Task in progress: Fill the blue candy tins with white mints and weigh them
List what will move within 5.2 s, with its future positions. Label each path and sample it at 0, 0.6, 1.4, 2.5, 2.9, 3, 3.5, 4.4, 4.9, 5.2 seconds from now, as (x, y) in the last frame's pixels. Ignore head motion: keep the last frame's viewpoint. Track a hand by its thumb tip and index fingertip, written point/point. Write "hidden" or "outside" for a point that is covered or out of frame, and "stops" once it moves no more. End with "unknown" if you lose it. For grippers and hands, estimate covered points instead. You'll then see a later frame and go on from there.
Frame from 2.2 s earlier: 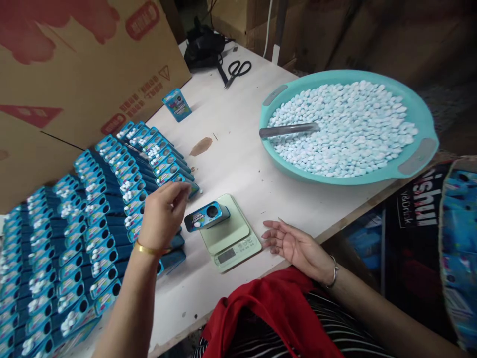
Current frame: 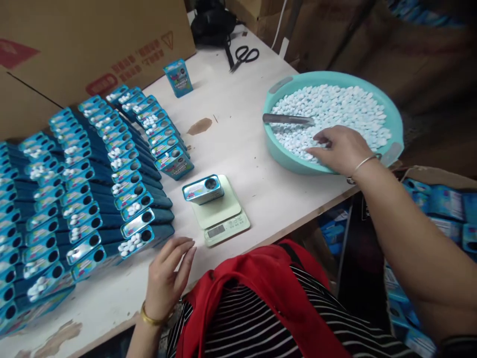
blue candy tin: (203, 190) (203, 190) (203, 190) (203, 190) (203, 190) (203, 190) (202, 163) (178, 84) stops
blue candy tin: (176, 164) (176, 164) (176, 164) (176, 164) (176, 164) (176, 164) (176, 164) (169, 165) (203, 184) (215, 191)
left hand: (192, 253)/(199, 249) (195, 256)/(200, 254) (194, 253)/(197, 250) (198, 248)/(199, 250) (197, 248)/(199, 250) (197, 249)/(200, 249) (203, 158)/(201, 142) (176, 158)/(171, 154) (202, 188)/(194, 194) (219, 197)/(213, 193)
right hand: (310, 149)/(313, 141) (310, 143)/(309, 144) (297, 131)/(293, 133) (254, 183)/(257, 185) (204, 185)/(209, 186) (204, 183)/(205, 183) (246, 180)/(241, 182) (247, 184)/(242, 178) (287, 150)/(300, 134) (297, 144)/(292, 139)

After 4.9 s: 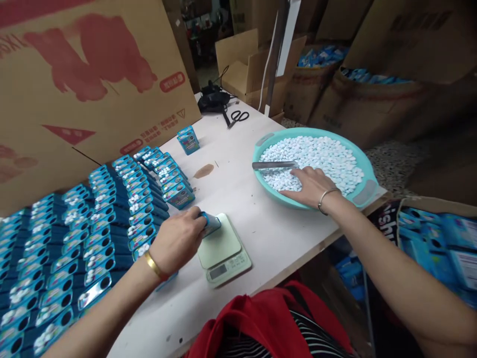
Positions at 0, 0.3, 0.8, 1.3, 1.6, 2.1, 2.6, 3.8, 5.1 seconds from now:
blue candy tin: (209, 224) (220, 230) (213, 234) (213, 234) (213, 234) (213, 234) (213, 234) (213, 234) (192, 146)
handful of white mints: hidden (294, 183) (318, 173) (275, 191) (226, 216) (224, 224) (236, 215) hidden (267, 231)
left hand: (207, 229)/(201, 234) (221, 237)/(217, 234) (182, 263)/(182, 255) (189, 261)/(188, 257) (190, 268)/(189, 263) (189, 276)/(189, 269) (187, 281)/(188, 276) (196, 280)/(198, 274) (190, 145)/(188, 140)
right hand: (282, 190)/(292, 175) (289, 184)/(285, 180) (314, 161)/(310, 168) (263, 187)/(263, 188) (216, 224)/(218, 228) (216, 236)/(210, 227) (219, 209)/(228, 213) (212, 223)/(208, 222) (257, 217)/(257, 229)

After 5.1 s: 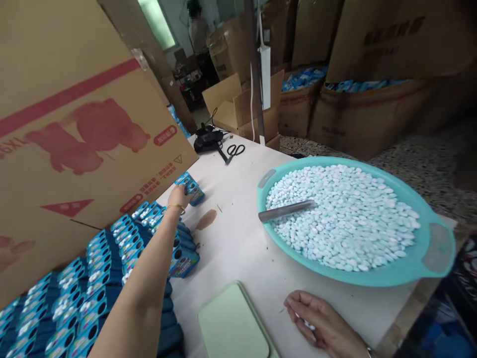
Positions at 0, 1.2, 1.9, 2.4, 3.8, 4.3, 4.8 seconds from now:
blue candy tin: (184, 260) (238, 336) (228, 342) (228, 342) (198, 196) stops
blue candy tin: (181, 252) (181, 252) (181, 252) (181, 252) (181, 252) (185, 248) (239, 336)
handful of white mints: (309, 324) outside outside (236, 337) (293, 304) (295, 307) (320, 354)
left hand: (191, 194)/(189, 189) (240, 354)/(234, 341) outside outside (198, 195)/(194, 187) (186, 252)/(181, 252) (240, 347)/(230, 347)
right hand: (287, 299)/(291, 314) outside outside (223, 352)/(225, 356) (275, 297)/(275, 307) (280, 308)/(279, 310) outside/(300, 341)

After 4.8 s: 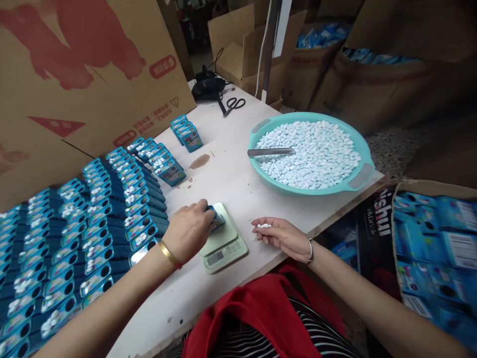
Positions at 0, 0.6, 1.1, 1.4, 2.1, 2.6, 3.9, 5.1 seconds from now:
blue candy tin: (215, 219) (208, 222) (208, 222) (208, 222) (208, 222) (208, 222) (208, 222) (197, 161)
handful of white mints: (264, 227) (270, 233) (235, 208) (214, 210) (252, 211) (259, 231) (247, 259) (249, 234)
left hand: (214, 222)/(208, 224) (179, 260)/(176, 252) (190, 268)/(190, 259) (191, 269)/(192, 260) (191, 269)/(191, 261) (189, 252)/(186, 235) (196, 254)/(199, 242) (193, 163)/(191, 154)
right hand: (255, 228)/(254, 225) (260, 237)/(259, 234) (223, 216)/(222, 214) (211, 216)/(204, 218) (242, 203)/(242, 203) (248, 221)/(249, 223) (238, 245)/(234, 254) (241, 219)/(238, 230)

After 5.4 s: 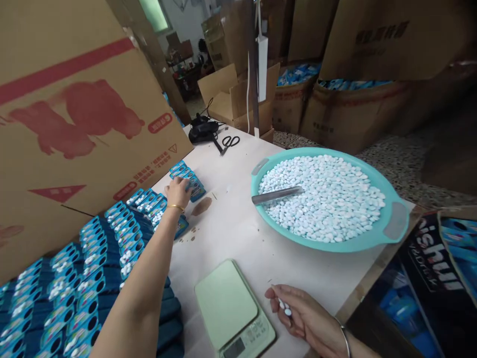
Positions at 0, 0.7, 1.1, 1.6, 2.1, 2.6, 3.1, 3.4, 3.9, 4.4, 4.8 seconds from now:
blue candy tin: hidden (196, 245) (231, 293) (223, 300) (223, 300) (223, 300) (223, 300) (223, 300) (223, 300) (226, 296) (202, 198)
handful of white mints: (285, 307) (293, 321) (307, 341) (307, 345) (242, 296) hidden hidden hidden hidden hidden hidden
left hand: (191, 188)/(190, 181) (192, 254)/(190, 256) (234, 315)/(228, 307) outside outside outside outside outside outside/(206, 320) (229, 313)/(221, 283) (202, 201)/(199, 191)
right hand: (273, 285)/(267, 299) (279, 308)/(274, 302) (298, 346)/(291, 331) (296, 357)/(293, 341) (230, 310)/(229, 307) (220, 304)/(212, 302) (221, 302)/(211, 292) (277, 268)/(274, 260) (292, 279)/(291, 279) (291, 277)/(286, 277) (288, 268)/(281, 272)

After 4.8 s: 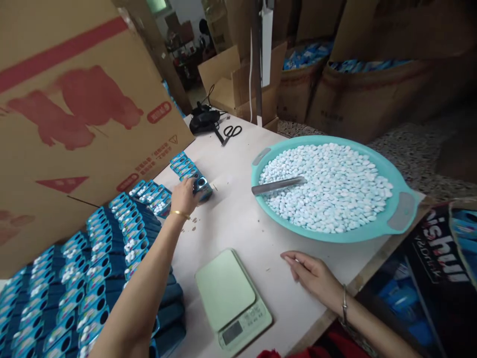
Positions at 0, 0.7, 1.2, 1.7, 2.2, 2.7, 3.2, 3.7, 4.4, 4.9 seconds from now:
blue candy tin: (163, 204) (175, 208) (228, 282) (218, 287) stops
handful of white mints: hidden hidden hidden (330, 187) (308, 218) (267, 240) (225, 262) (295, 283) (263, 322) (235, 346)
left hand: (201, 193)/(198, 182) (176, 212)/(176, 210) (225, 288)/(220, 287) (181, 342)/(178, 320) (200, 357)/(198, 339) outside/(201, 347) outside/(204, 349) outside/(204, 342) (206, 316)/(206, 298) (221, 340)/(227, 327)
right hand: (285, 257)/(279, 261) (297, 260)/(286, 254) (302, 220)/(301, 196) (323, 192)/(315, 190) (291, 215)/(291, 212) (221, 284)/(219, 283) (215, 274)/(215, 278) (282, 274)/(280, 268) (248, 307)/(248, 310) (224, 304)/(221, 334)

